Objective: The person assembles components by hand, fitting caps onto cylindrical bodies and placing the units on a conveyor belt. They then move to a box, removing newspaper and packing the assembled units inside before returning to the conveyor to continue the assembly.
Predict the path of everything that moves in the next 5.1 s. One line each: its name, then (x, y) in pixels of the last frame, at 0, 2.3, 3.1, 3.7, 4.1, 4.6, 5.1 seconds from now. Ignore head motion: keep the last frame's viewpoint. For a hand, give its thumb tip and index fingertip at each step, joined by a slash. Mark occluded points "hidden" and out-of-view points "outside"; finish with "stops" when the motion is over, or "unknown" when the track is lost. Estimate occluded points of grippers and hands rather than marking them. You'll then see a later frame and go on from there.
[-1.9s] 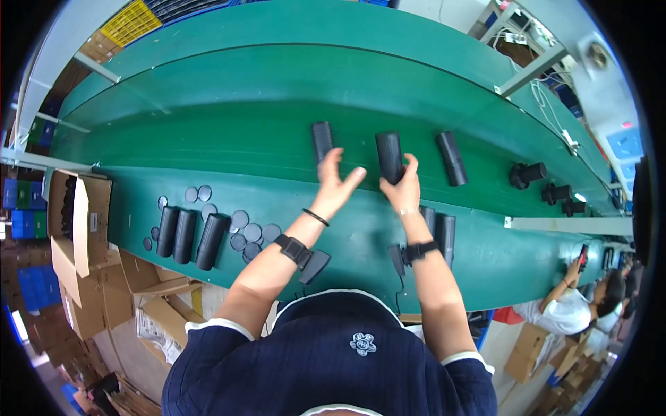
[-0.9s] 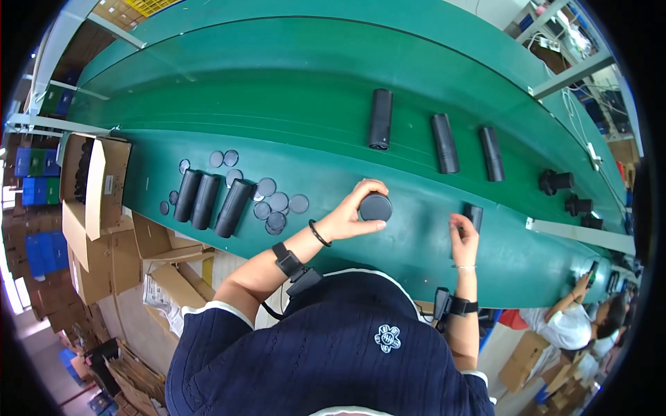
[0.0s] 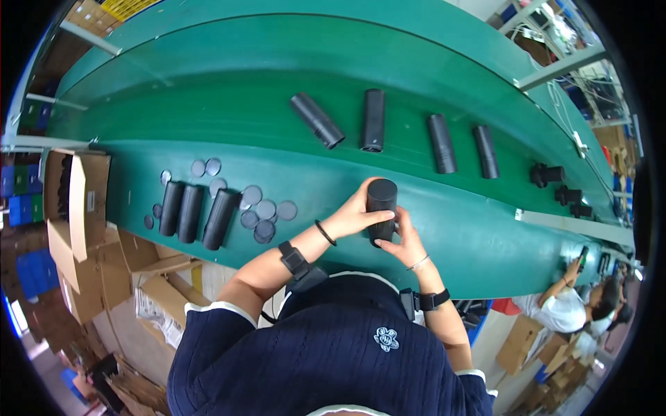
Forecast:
black cylindrical tube: (381, 211) (316, 251) (257, 261) (314, 252) (339, 264) (340, 256) (343, 245)
round black cap: (286, 210) (286, 210) (274, 215) (326, 239) (350, 248) (357, 250) (346, 254)
left hand: (388, 212)/(381, 177) (347, 259)/(345, 233) (280, 267)/(265, 237) (327, 263)/(327, 225) (346, 271)/(361, 234) (353, 268)/(362, 232) (359, 261)/(359, 226)
right hand: (384, 237)/(397, 205) (356, 252)/(349, 231) (293, 214)/(281, 195) (364, 214)/(338, 200) (380, 244)/(375, 210) (378, 246)/(370, 218) (363, 257)/(359, 229)

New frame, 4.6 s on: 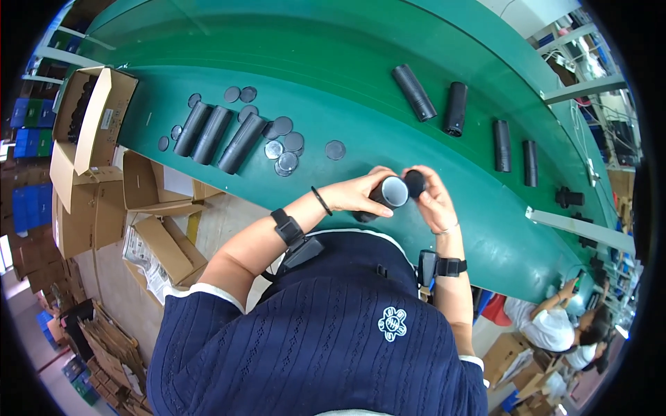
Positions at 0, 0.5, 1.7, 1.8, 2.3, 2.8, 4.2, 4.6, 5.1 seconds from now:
black cylindrical tube: (381, 199) (381, 192) (376, 188) (376, 188) (372, 185) (371, 184) (404, 71) (429, 83) (429, 83)
round black cap: (413, 183) (396, 190) (388, 187) (387, 187) (383, 183) (381, 183) hidden hidden hidden
left hand: (390, 215)/(402, 183) (392, 214)/(398, 179) (394, 203)/(393, 181) (394, 204)/(394, 181) (387, 199)/(388, 182) (384, 199)/(387, 178) (342, 160)/(345, 150) (422, 247)/(429, 224) (414, 306)/(414, 294)
right hand: (422, 195)/(415, 168) (398, 209)/(401, 178) (392, 206)/(391, 178) (392, 207)/(391, 179) (383, 208)/(384, 176) (386, 195)/(385, 173) (414, 85)/(426, 83) (443, 150)/(442, 145) (436, 249)/(436, 244)

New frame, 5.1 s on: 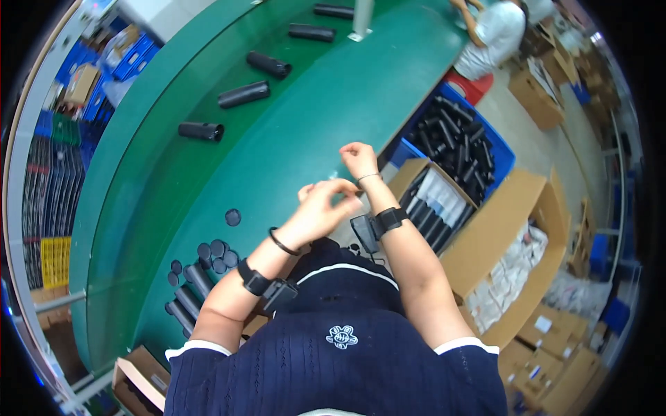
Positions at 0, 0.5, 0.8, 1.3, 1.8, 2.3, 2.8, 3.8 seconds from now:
crumpled newspaper sheet: (507, 277) (507, 277) (507, 277) (516, 269) (519, 256) (538, 267) outside outside
left hand: (354, 199)/(350, 194) (417, 237)/(422, 263) (462, 275)/(450, 290) (497, 283)/(494, 289) (495, 278)/(492, 282) (475, 254)/(475, 259) (474, 324)/(470, 328) (421, 377)/(419, 374)
right hand: (341, 153)/(337, 152) (445, 188)/(444, 184) (489, 256)/(489, 253) (492, 295)/(489, 295) (485, 273)/(504, 263) (524, 295)/(525, 293) outside outside

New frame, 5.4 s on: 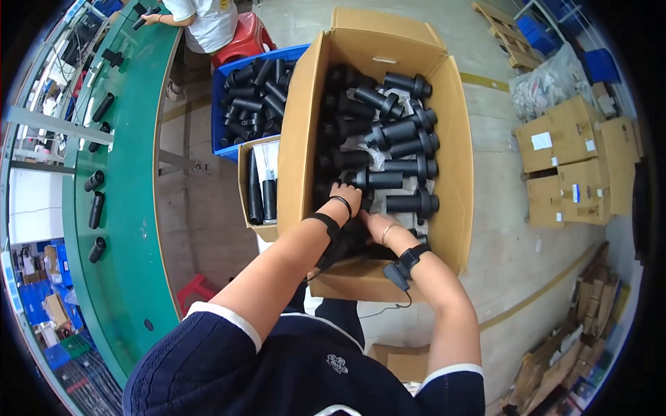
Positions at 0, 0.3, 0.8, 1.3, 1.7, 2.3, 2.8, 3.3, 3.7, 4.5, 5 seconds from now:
round black cap: (148, 324) (148, 324) (148, 324) (148, 324) (148, 324) (148, 324) (148, 324) (148, 324) (147, 323) (147, 321) (124, 331)
black flanged cylindrical body: hidden hidden (378, 183) (398, 197) (266, 202) (129, 295) (126, 292) (127, 300) (133, 322) (156, 360) (141, 338)
black flanged cylindrical body: hidden hidden hidden hidden (235, 176) (118, 293) (120, 280) (114, 283) stops
black flanged cylindrical body: hidden hidden (406, 206) (431, 219) (433, 199) (143, 256) (127, 230) (129, 245) (126, 248) (107, 274) (107, 274)
black flanged cylindrical body: hidden hidden hidden hidden (384, 189) (116, 268) (113, 243) (106, 240) stops
left hand: (354, 205)/(356, 196) (349, 220)/(359, 196) (372, 199)/(364, 182) (408, 186)/(390, 177) (288, 229)/(257, 185) (132, 292)/(126, 290) (114, 283)/(119, 281) (122, 296)/(122, 297) (131, 319)/(130, 319) (149, 361)/(149, 358) (138, 337)/(132, 330)
right hand: (367, 241)/(364, 219) (377, 261)/(366, 240) (411, 223)/(417, 204) (423, 227)/(424, 206) (424, 217)/(428, 177) (137, 272)/(131, 248) (124, 244)/(118, 221) (128, 256)/(115, 237) (128, 259)/(114, 244) (150, 311)/(146, 313) (131, 325)/(121, 328)

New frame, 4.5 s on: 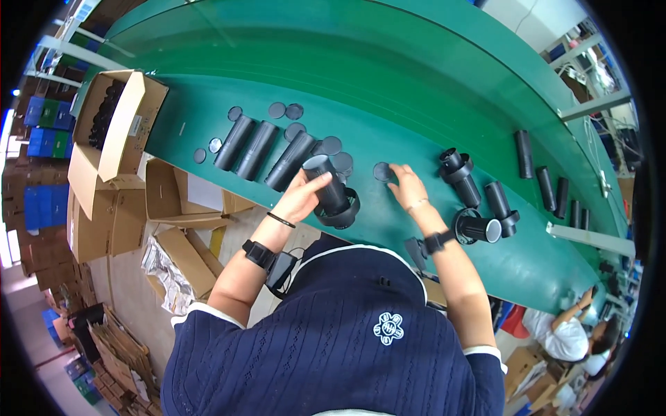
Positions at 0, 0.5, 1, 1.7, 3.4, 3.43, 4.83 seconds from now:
round black cap: (384, 173) (402, 182) (435, 192) (414, 198) (412, 199) (412, 199) (390, 199)
black flanged cylindrical body: (330, 191) (377, 207) (396, 195) (395, 195) (393, 196) (392, 196) (387, 201)
left hand: (333, 176)/(334, 162) (383, 220)/(394, 185) (407, 215)/(412, 181) (415, 220)/(415, 187) (414, 211)/(413, 190) (413, 212)/(413, 190) (399, 206)/(402, 171)
right hand: (392, 189)/(392, 175) (402, 199)/(407, 164) (430, 207)/(434, 173) (413, 219)/(418, 185) (408, 220)/(415, 187) (408, 220)/(415, 187) (397, 187)/(390, 183)

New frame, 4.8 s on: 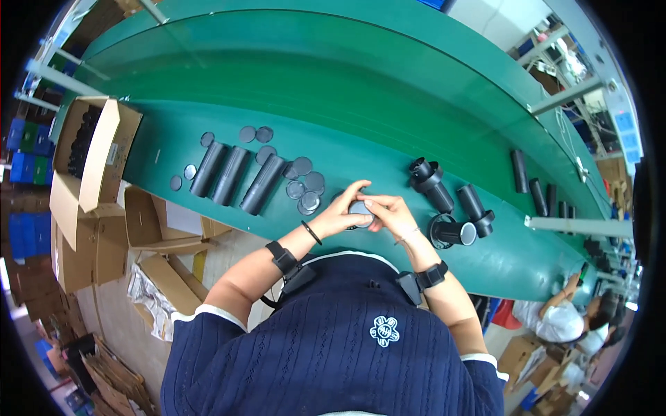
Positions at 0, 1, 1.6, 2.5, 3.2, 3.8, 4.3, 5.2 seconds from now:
round black cap: (360, 213) (486, 128) (500, 145) stops
round black cap: (310, 201) (310, 201) (310, 201) (310, 201) (310, 201) (334, 189) (384, 198) (386, 218)
black flanged cylindrical body: (358, 215) (473, 137) (484, 151) stops
black flanged cylindrical body: (430, 185) (429, 187) (387, 151) (363, 206) (322, 235) (314, 232) (368, 229) (369, 216)
left hand: (370, 219)/(370, 185) (425, 190)/(442, 176) (380, 186)/(389, 172) (369, 217)/(375, 185) (330, 254)/(333, 218) (322, 244)/(328, 209) (369, 236)/(382, 205) (387, 241)/(387, 205)
right hand: (367, 201)/(359, 198) (477, 139)/(496, 125) (405, 171)/(427, 140) (385, 209)/(375, 196) (338, 191)/(329, 184) (341, 204)/(332, 177) (388, 212)/(390, 178) (391, 235)/(386, 206)

